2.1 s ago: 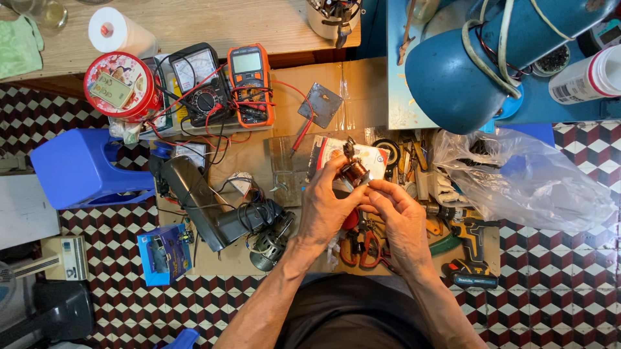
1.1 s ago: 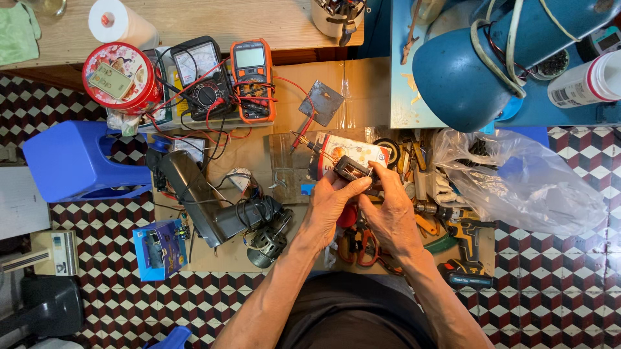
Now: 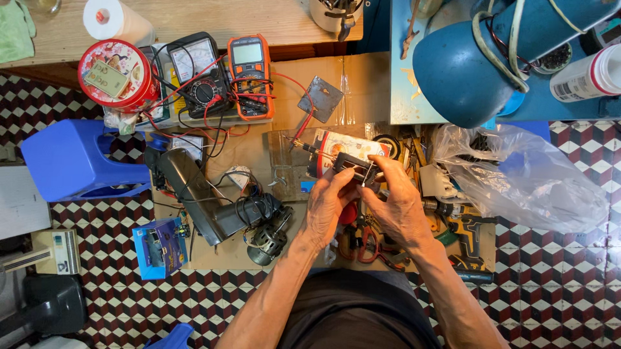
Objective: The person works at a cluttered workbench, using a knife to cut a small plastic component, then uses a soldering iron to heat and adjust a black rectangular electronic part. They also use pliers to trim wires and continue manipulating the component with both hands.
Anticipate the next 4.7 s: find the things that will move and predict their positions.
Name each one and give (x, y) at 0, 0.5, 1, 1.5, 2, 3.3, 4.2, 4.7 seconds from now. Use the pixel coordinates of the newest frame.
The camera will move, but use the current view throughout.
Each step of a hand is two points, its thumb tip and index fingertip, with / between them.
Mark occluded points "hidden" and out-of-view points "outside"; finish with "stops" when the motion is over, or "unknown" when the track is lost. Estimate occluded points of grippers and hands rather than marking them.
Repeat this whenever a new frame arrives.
black motor rotor with metal shaft: (353, 169) (358, 171) (356, 168) (358, 165) (363, 166) (363, 158) (381, 158) (391, 162)
left hand: (347, 172)/(358, 166) (357, 178)/(360, 162) (350, 171)/(359, 165) (351, 168)/(362, 164) (360, 172)/(366, 165) (344, 179)/(336, 148) (372, 162)/(365, 156) (378, 160)/(378, 155)
right hand: (365, 191)/(374, 156) (375, 192)/(384, 156) (377, 194)/(387, 157) (369, 190)/(378, 152) (367, 188)/(373, 150) (374, 176)/(371, 145) (382, 169)/(393, 177) (383, 176)/(395, 177)

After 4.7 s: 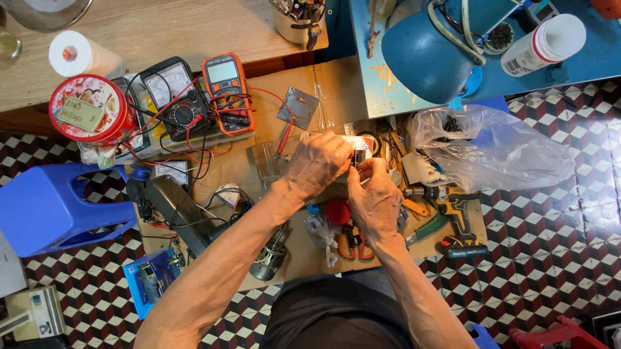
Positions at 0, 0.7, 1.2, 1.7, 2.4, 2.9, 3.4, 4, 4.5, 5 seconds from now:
black motor rotor with metal shaft: (357, 156) (365, 160) (366, 160) (370, 160) (371, 155) stops
red-handled scissors: (353, 238) (353, 238) (353, 238) (353, 238) (353, 238) (353, 238) (353, 238) (368, 227) (407, 266) (436, 291)
small translucent plastic sheet: hidden hidden hidden hidden hidden hidden (329, 224) (326, 220) (351, 199) (385, 194)
left hand: (346, 157)/(345, 152) (341, 166)/(336, 162) (340, 165)/(334, 161) (339, 164)/(333, 161) (345, 162)/(335, 162) (339, 148)/(331, 141) (326, 230)/(322, 209) (320, 219)/(329, 217) (352, 209)/(356, 202) (396, 206)/(390, 206)
right hand: (353, 170)/(364, 170) (345, 180)/(364, 175) (345, 179)/(361, 180) (351, 174)/(360, 179) (359, 168)/(368, 175) (364, 166)/(372, 172) (436, 242)/(438, 243) (348, 235)/(368, 224) (396, 275)/(393, 276) (408, 277)/(395, 271)

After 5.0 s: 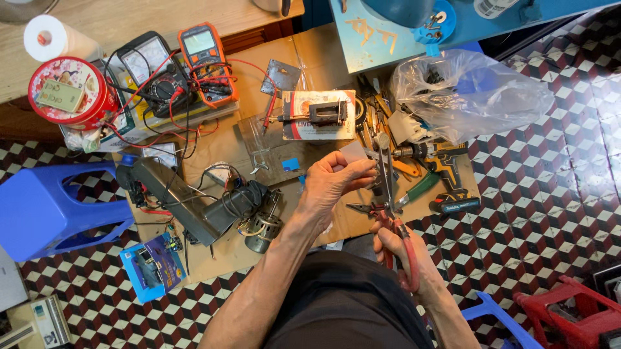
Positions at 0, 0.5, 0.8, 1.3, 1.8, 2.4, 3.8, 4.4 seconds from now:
red-handled scissors: (392, 217) (478, 179) (512, 126) (517, 46) (476, 51) (478, 111) (463, 76) (465, 82)
small translucent plastic sheet: (354, 153) (385, 174) (391, 135) (380, 68) (354, 66) (360, 64) (373, 87) (377, 86)
left hand: (364, 162)/(360, 164) (387, 186)/(371, 183) (368, 132)/(368, 136) (369, 84)/(368, 78) (348, 69)/(345, 74) (352, 62)/(350, 65) (365, 84)/(368, 89) (368, 83)/(370, 89)
right hand: (384, 229)/(374, 229) (394, 171)/(410, 150) (407, 136)/(424, 118) (398, 81)/(414, 74) (385, 89)/(394, 83) (398, 144)/(387, 158) (399, 154)/(392, 171) (397, 157)/(397, 173)

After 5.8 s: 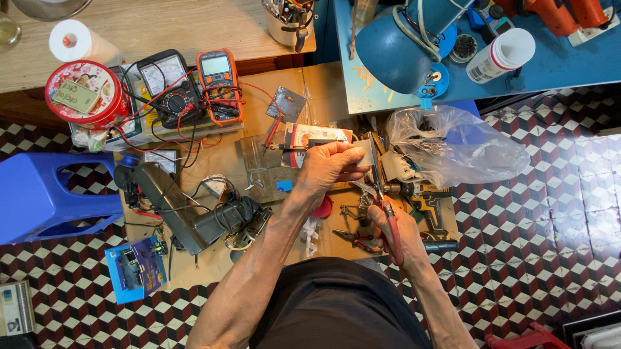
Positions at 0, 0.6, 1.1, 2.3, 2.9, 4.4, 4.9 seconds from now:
red-handled scissors: (385, 206) (385, 207) (385, 206) (320, 234) stops
small translucent plastic sheet: (364, 153) (363, 153) (363, 152) (286, 152) (321, 181) hidden hidden
left hand: (357, 150)/(361, 154) (357, 151)/(360, 153) (356, 149)/(361, 152) (284, 155)/(291, 152) (313, 184)/(315, 183) (322, 161)/(322, 153) (319, 160)/(317, 153)
right hand: (372, 208)/(371, 219) (372, 210)/(370, 217) (370, 208)/(369, 218) (323, 248)/(331, 227) (330, 187)/(328, 176) (354, 181)/(363, 165) (340, 178)/(343, 176)

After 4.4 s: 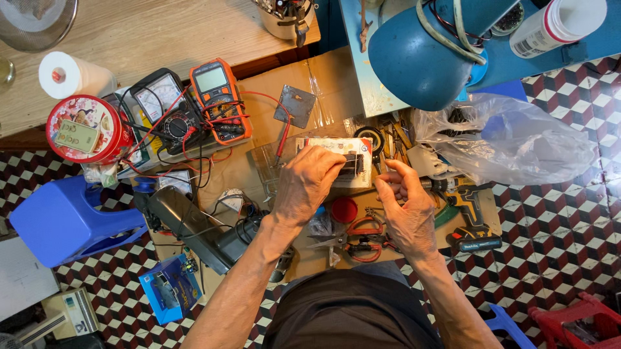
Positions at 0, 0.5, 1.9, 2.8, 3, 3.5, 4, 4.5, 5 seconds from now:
right hand: (379, 184)/(387, 163) (363, 183)/(366, 178) (358, 174)/(363, 172) stops

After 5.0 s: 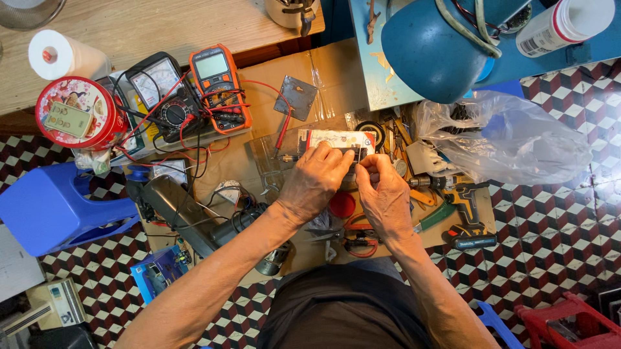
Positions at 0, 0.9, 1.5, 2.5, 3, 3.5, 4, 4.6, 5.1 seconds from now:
black motor rotor with metal shaft: (355, 154) (349, 155) (355, 153) (348, 152) (352, 153) (354, 155) (355, 154) (342, 158) (345, 158)
left hand: (338, 171)/(349, 148) (344, 156)/(336, 149) (334, 151)/(345, 147) (335, 144)/(333, 143) (347, 156)/(340, 149) (350, 155)/(350, 148) (350, 156)/(350, 148) (335, 176)/(337, 134) (343, 169)/(349, 143)
right hand: (358, 168)/(363, 166) (355, 168)/(362, 166) (354, 165)/(360, 164) (351, 168)/(360, 165) (351, 167)/(358, 166) (355, 168)/(362, 171) (355, 170)/(361, 168) (376, 173)/(381, 158) (367, 177)/(372, 156)

